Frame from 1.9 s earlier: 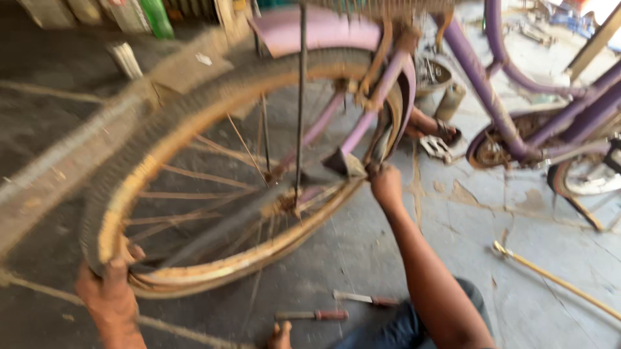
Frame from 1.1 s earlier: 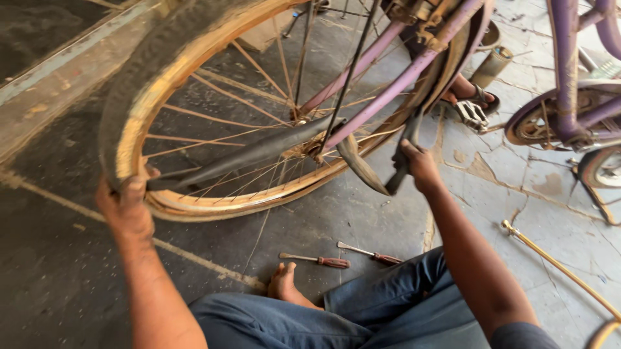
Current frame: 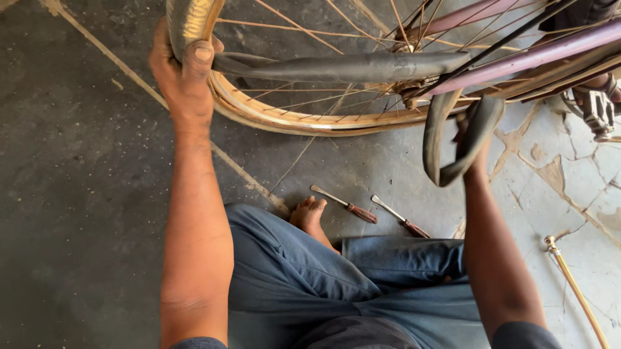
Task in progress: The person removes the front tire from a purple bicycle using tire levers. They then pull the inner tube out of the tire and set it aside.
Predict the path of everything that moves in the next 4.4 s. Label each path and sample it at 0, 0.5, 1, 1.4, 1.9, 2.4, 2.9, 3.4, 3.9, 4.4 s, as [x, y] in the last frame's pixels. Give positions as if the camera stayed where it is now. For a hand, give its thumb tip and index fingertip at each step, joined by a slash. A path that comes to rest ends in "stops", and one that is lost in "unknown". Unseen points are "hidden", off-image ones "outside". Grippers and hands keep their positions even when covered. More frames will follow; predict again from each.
black rubber inner tube: [441, 87] [442, 100] [444, 96] [454, 94] [455, 94] [452, 111] [450, 119] [450, 115] [449, 118] [446, 121]
left hand: [205, 57]/[197, 15] [205, 51]/[191, 18] [203, 57]/[193, 19] [203, 60]/[201, 26] [220, 34]/[204, 0] [233, 48]/[198, 6] [218, 60]/[183, 16] [215, 60]/[208, 21] [220, 60]/[204, 39] [223, 41]/[196, 27]
right hand: [462, 105]/[465, 107] [369, 183]/[378, 175] [312, 139]/[324, 117] [408, 132]/[413, 112] [392, 130]/[412, 122] [369, 194]/[376, 198] [366, 176]/[386, 163] [349, 144]/[355, 150] [338, 165]/[345, 173] [347, 189]/[348, 193]

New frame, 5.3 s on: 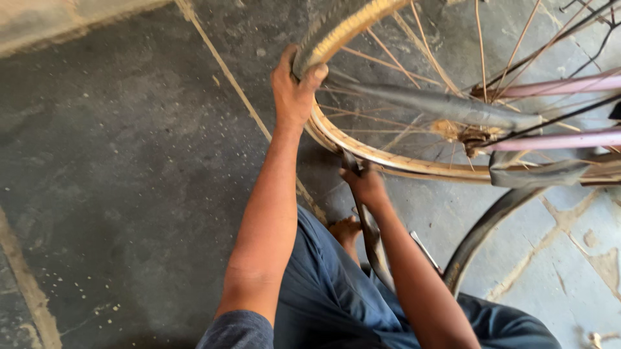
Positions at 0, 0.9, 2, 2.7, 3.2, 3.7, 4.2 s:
left hand: [324, 68]/[313, 52] [323, 65]/[309, 47] [290, 45]/[319, 59] [286, 45]/[316, 58] [283, 39]/[313, 57] [284, 38]/[314, 54] [295, 46]/[310, 51]
right hand: [337, 169]/[358, 158] [347, 180]/[356, 156] [325, 95]/[323, 81] [315, 98]/[318, 88] [315, 88]/[318, 82] [310, 92]/[313, 85] [324, 103]/[325, 92]

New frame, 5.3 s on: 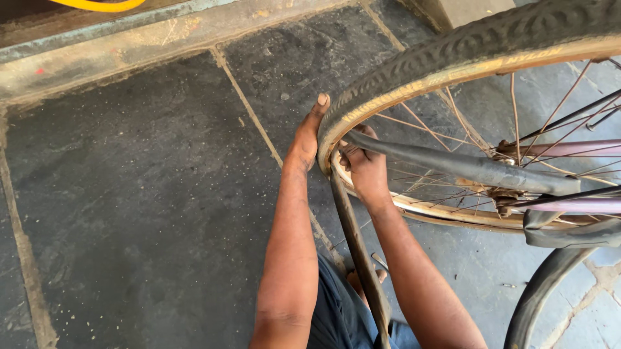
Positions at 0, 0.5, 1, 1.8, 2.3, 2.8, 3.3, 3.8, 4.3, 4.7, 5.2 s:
bicycle front wheel with tire: [505, 174] [504, 174] [504, 175] [502, 174] [489, 177] [495, 174] [493, 174] [504, 174] [504, 170] [505, 172] [514, 176]
left hand: [321, 101]/[330, 103] [320, 100]/[336, 112] [318, 100]/[334, 106] [311, 101]/[332, 106] [309, 100]/[332, 110] [309, 94]/[331, 97] [304, 96]/[327, 106] [313, 96]/[330, 102] [325, 96]/[347, 102] [325, 94]/[352, 106] [322, 101]/[338, 98]
right hand: [342, 139]/[344, 134] [354, 146]/[356, 130] [351, 152]/[355, 134] [353, 148]/[354, 135] [341, 147]/[340, 127] [343, 145]/[339, 132] [333, 141]/[337, 129] [343, 150]/[345, 137] [355, 147]/[358, 133] [361, 144]/[365, 134] [354, 165]/[355, 158]

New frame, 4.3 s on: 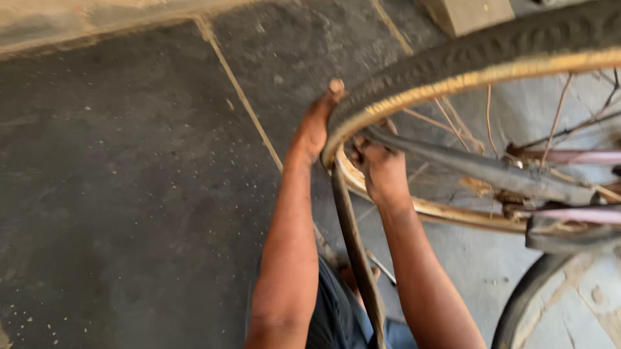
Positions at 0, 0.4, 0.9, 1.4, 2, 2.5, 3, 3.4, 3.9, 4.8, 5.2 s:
bicycle front wheel with tire: [514, 179] [519, 182] [518, 184] [523, 178] [519, 177] [518, 173] [514, 178] [514, 179] [515, 178] [497, 182] [485, 179]
left hand: [332, 86]/[351, 95] [336, 85]/[358, 99] [325, 92]/[340, 89] [335, 82]/[355, 100] [332, 73]/[347, 83] [330, 71]/[342, 82] [327, 81]/[349, 98] [326, 87]/[349, 103] [325, 87]/[348, 106] [304, 93]/[321, 91] [286, 95]/[313, 100]
right hand: [360, 145]/[364, 130] [368, 142]/[373, 132] [353, 162]/[355, 155] [361, 134]/[361, 126] [356, 131]/[355, 118] [357, 128]/[357, 116] [359, 135]/[362, 129] [365, 139]/[362, 128] [361, 131]/[357, 126] [340, 145]/[343, 130] [337, 142]/[338, 130]

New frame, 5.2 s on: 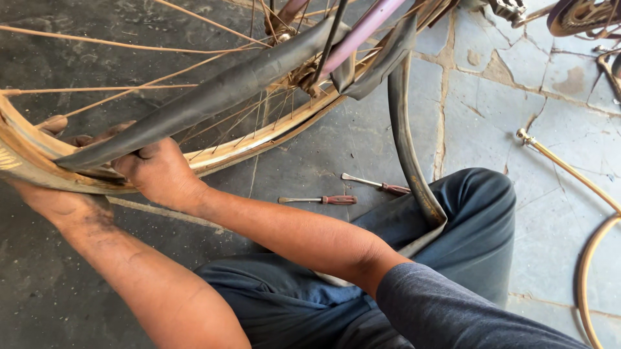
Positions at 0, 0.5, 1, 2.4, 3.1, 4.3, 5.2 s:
black rubber inner tube: [354, 89] [354, 89] [354, 89] [354, 89] [405, 72] [277, 82] [277, 117]
bicycle front wheel with tire: [291, 53] [290, 53] [287, 52] [252, 40] [258, 49] [278, 41] [282, 38]
left hand: [1, 166]/[53, 135] [1, 158]/[54, 133] outside/[18, 124] [96, 128]/outside [80, 121]/outside [39, 74]/outside [35, 76]/outside
right hand: [111, 157]/[97, 146] [109, 157]/[98, 146] [141, 146]/[119, 130] [342, 131]/[338, 133] [250, 205]/[252, 192] [179, 154]/[177, 137] [189, 198]/[193, 158]

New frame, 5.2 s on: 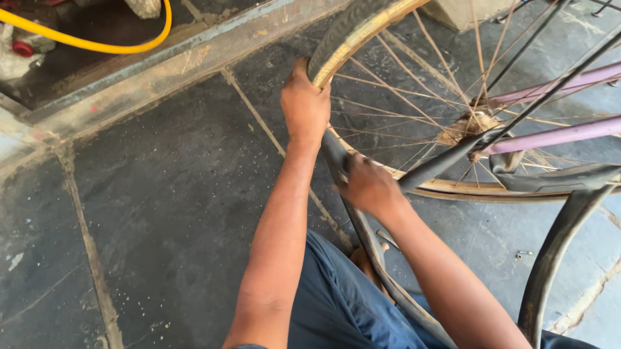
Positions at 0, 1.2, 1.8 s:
black rubber inner tube: [446, 163] [488, 236] [404, 276]
left hand: [329, 73]/[312, 61] [391, 267]/[408, 210] [321, 182]/[326, 186]
right hand: [336, 183]/[356, 162] [425, 275]/[427, 269] [552, 267]/[565, 249]

